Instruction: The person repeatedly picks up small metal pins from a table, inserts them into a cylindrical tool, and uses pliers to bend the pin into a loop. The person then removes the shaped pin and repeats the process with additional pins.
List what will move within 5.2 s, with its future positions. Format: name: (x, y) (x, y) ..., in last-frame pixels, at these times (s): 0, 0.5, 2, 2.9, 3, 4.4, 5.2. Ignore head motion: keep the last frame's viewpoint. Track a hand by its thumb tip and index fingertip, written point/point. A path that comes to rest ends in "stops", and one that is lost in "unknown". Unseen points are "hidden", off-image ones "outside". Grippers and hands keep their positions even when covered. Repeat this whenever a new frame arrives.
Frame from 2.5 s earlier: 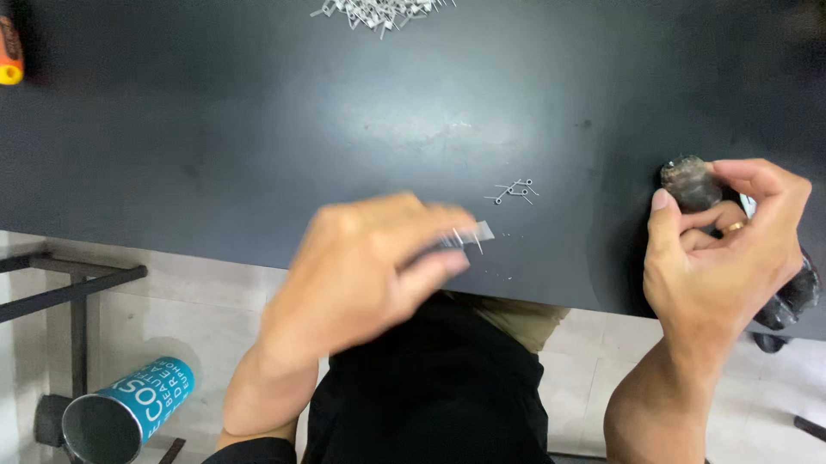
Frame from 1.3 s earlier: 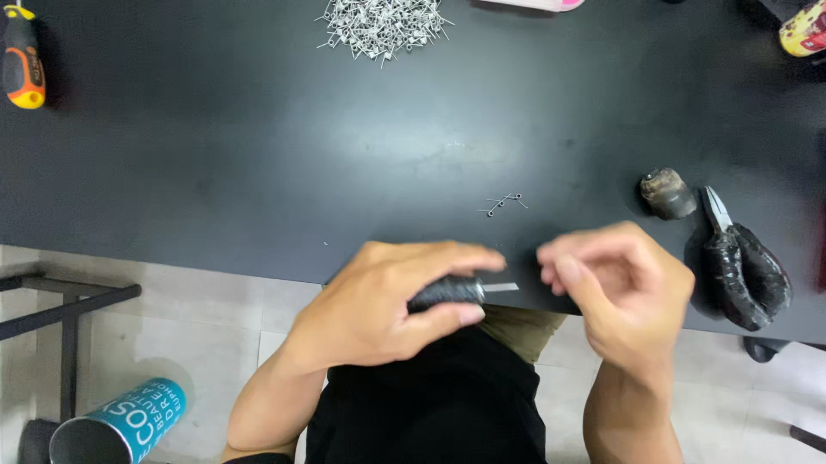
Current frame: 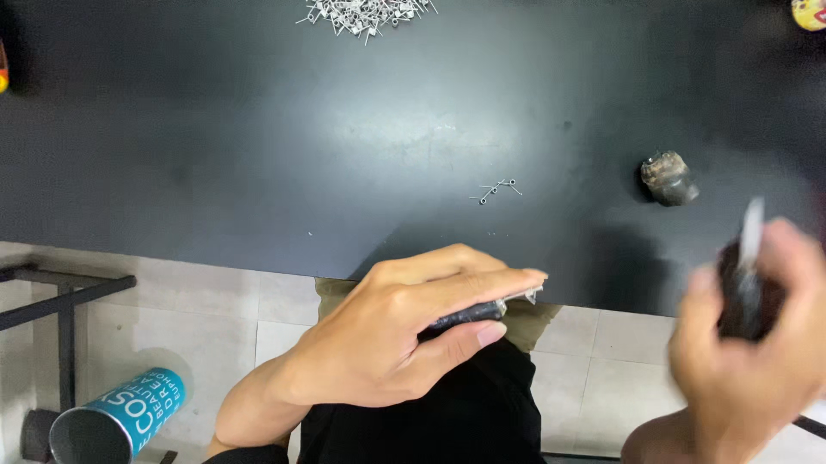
black tape-wrapped cylindrical tool with metal rod: (462, 316) (467, 320) (434, 311) (438, 321) (438, 322) (434, 332) (477, 367)
pliers with black taped handles: (747, 284) (578, 319) (597, 367) (589, 376) (590, 374) (591, 370) (636, 350)
small coiled metal wire pin: (532, 295) (540, 290) (506, 313) (506, 331) (505, 331) (505, 325) (542, 347)
left hand: (497, 326)/(533, 278) (503, 334)/(537, 271) (492, 344)/(484, 295) (494, 357)/(489, 308) (496, 357)/(491, 308) (494, 350)/(479, 312) (502, 348)/(528, 344)
right hand: (709, 272)/(769, 231) (572, 297)/(586, 262) (599, 328)/(578, 316) (595, 362)/(564, 331) (585, 349)/(567, 329) (577, 340)/(564, 327) (592, 351)/(588, 312)

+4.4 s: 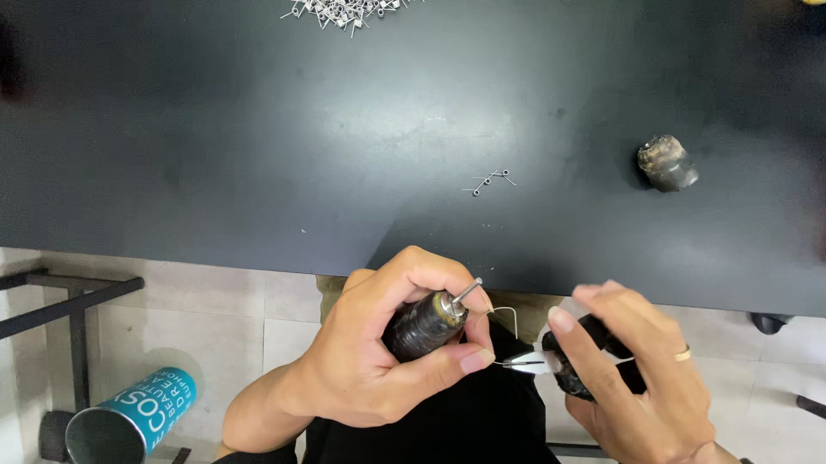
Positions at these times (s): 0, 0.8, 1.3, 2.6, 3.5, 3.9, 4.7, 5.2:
black tape-wrapped cylindrical tool with metal rod: (425, 326) (471, 360) (465, 342) (457, 347) (450, 306) (503, 319) (485, 316) (480, 318)
pliers with black taped handles: (585, 361) (624, 339) (621, 327) (546, 339) (742, 232) (752, 240) stops
small coiled metal wire pin: (501, 317) (536, 338) (537, 330) (515, 317) (532, 352) (534, 374) (548, 364) (539, 360)
left hand: (487, 343)/(470, 305) (496, 340)/(521, 335) (520, 350)/(517, 313) (524, 335)/(497, 310) (512, 346)/(501, 289) (550, 367)/(559, 315) (530, 364)/(548, 320) (533, 359)/(540, 314)
right hand: (576, 330)/(561, 317) (588, 341)/(585, 302) (565, 326)/(567, 290) (512, 328)/(511, 278) (707, 227)/(756, 191) (551, 373)/(552, 344) (549, 353)/(565, 345) (550, 346)/(557, 358)

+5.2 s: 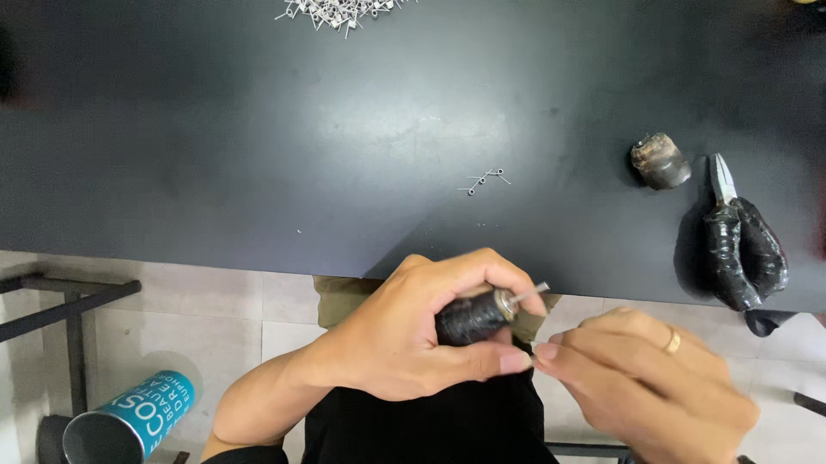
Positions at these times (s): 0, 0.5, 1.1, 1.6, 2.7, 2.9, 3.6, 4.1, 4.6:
black tape-wrapped cylindrical tool with metal rod: (475, 317) (490, 365) (488, 367) (488, 367) (481, 336) (483, 336) (483, 330) (487, 336) (501, 332)
short worn dark cylindrical winding cap: (659, 161) (659, 161) (659, 161) (659, 161) (607, 274) (590, 336) (561, 332) (570, 341) (561, 322)
small coiled metal wire pin: (533, 358) (540, 364) (524, 383) (522, 381) (518, 335) (520, 336) (521, 328) (524, 336) (526, 343)
left hand: (527, 357)/(533, 313) (516, 383)/(534, 351) (504, 375)/(532, 353) (506, 375)/(530, 354) (517, 358)/(527, 314) (521, 354)/(530, 314) (514, 346)/(519, 302) (486, 328)/(556, 309) (515, 345)/(532, 291)
right hand: (544, 344)/(552, 356) (556, 366)/(556, 356) (534, 370)/(530, 366) (534, 368)/(532, 363) (606, 301)/(616, 261) (576, 360)/(599, 316) (560, 350)/(593, 332) (624, 342)/(574, 339) (572, 380)/(569, 289)

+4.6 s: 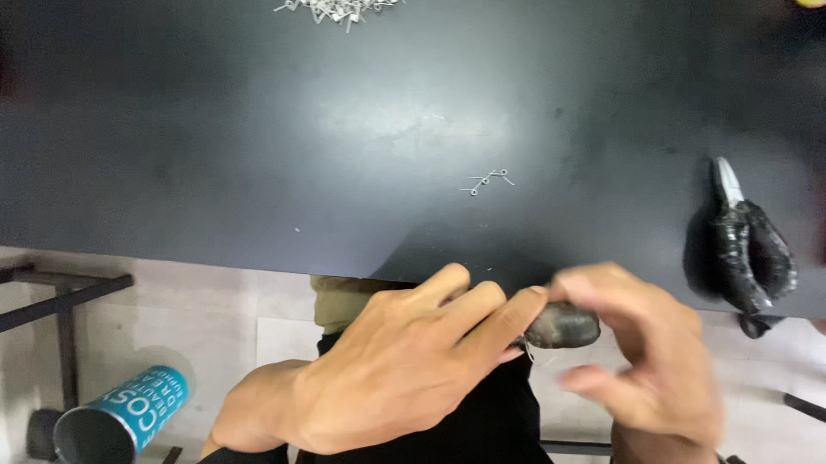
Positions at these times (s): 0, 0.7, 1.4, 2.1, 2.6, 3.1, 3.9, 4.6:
black tape-wrapped cylindrical tool with metal rod: (501, 335) (504, 335) (507, 333) (457, 293) (340, 142) (417, 254) (457, 309) (446, 307)
short worn dark cylindrical winding cap: (563, 326) (555, 320) (547, 320) (650, 169) stops
small coiled metal wire pin: (527, 347) (519, 347) (504, 317) (490, 290) hidden hidden hidden hidden
small coiled metal wire pin: (503, 171) (503, 171) (503, 171) (503, 171) (503, 171) (503, 171) (525, 311) (504, 300)
left hand: (515, 348)/(533, 293) (501, 341)/(507, 306) (456, 300)/(542, 257) (480, 302)/(482, 280) (353, 157)/(339, 40) (446, 272)/(466, 202) (488, 331)/(507, 305) (475, 317)/(513, 280)
right hand: (572, 384)/(570, 291) (563, 379)/(555, 275) (583, 324)/(566, 336) (637, 185)/(686, 165) (664, 186)/(698, 185) (517, 177)/(513, 166) (520, 310)/(532, 308) (719, 266)/(748, 185)

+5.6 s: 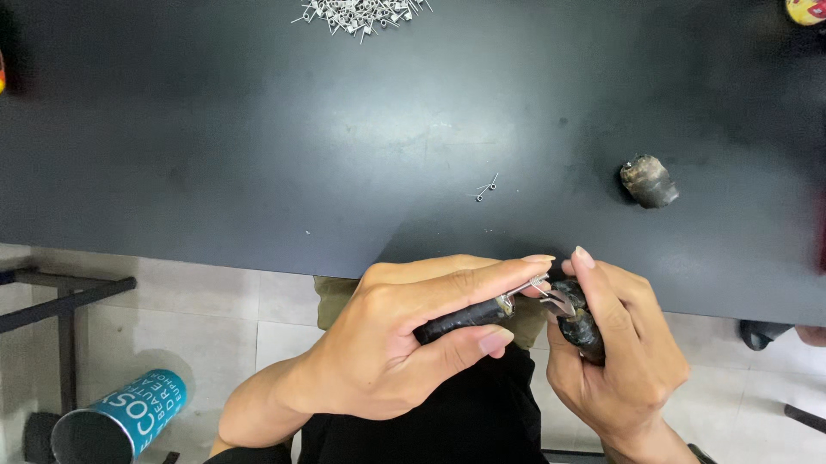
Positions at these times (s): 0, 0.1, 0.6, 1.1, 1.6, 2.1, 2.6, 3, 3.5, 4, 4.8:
black tape-wrapped cylindrical tool with metal rod: (465, 318) (463, 321) (346, 219) (428, 291) (434, 304) (435, 307) (434, 308) (444, 333) (470, 347) (457, 342) (463, 340)
pliers with black taped handles: (577, 320) (578, 321) (604, 367) (595, 360) (592, 362) (588, 367) (591, 367) (629, 337) (625, 352) (551, 334) (548, 340)
small coiled metal wire pin: (538, 284) (539, 287) (516, 314) (501, 295) (507, 309) (506, 317) (504, 318) (525, 333) (536, 346) (523, 322) (521, 314)
left hand: (505, 332)/(535, 265) (503, 336)/(533, 268) (391, 214)/(395, 168) (488, 323)/(479, 270) (496, 339)/(485, 288) (494, 345)/(485, 295) (493, 345)/(485, 293) (502, 345)/(501, 316) (521, 362)/(526, 330) (528, 340)/(505, 296) (520, 325)/(507, 301)
right hand: (560, 294)/(579, 259) (557, 293)/(578, 263) (590, 316)/(595, 306) (619, 319)/(582, 305) (599, 334)/(576, 314) (603, 333)/(569, 320) (614, 344)/(571, 323) (587, 326)/(590, 288) (539, 351)/(563, 323) (513, 328)/(518, 277) (512, 329)/(510, 279)

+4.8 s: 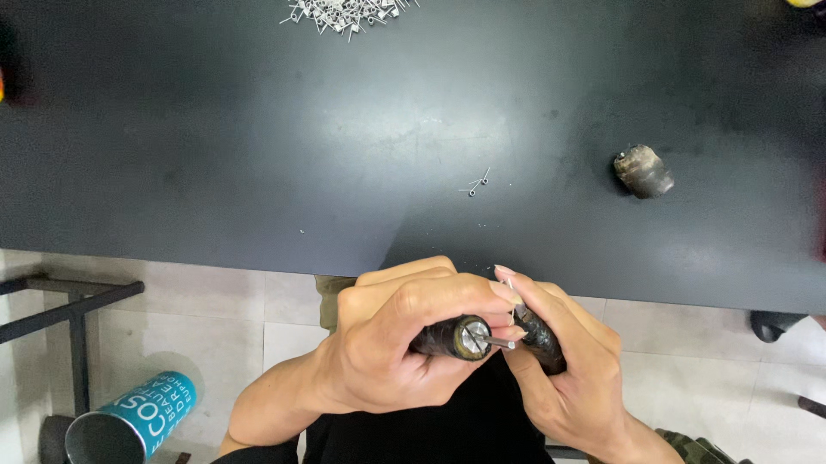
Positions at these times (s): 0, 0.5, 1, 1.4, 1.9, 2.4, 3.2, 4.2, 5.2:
black tape-wrapped cylindrical tool with metal rod: (452, 336) (456, 347) (451, 364) (427, 280) (496, 311) (471, 289) (478, 290) (486, 360) (481, 349)
pliers with black taped handles: (537, 335) (536, 337) (556, 305) (730, 227) (749, 245) stops
small coiled metal wire pin: (511, 309) (513, 309) (518, 320) (523, 314) (517, 361) (546, 331) (535, 336) (522, 375) (520, 349)
left hand: (510, 321)/(494, 297) (509, 320)/(498, 310) (522, 350)/(495, 328) (490, 314)/(474, 262) (540, 360)/(554, 308) (508, 331)/(537, 297) (524, 338)/(538, 293) (509, 376)/(531, 345) (517, 372)/(526, 329)
right hand: (507, 325)/(504, 276) (505, 329)/(508, 276) (533, 295)/(557, 260) (696, 215)/(742, 184) (524, 348)/(532, 327) (549, 317)/(562, 310) (555, 321)/(550, 341) (534, 360)/(533, 354) (627, 178)/(643, 158)

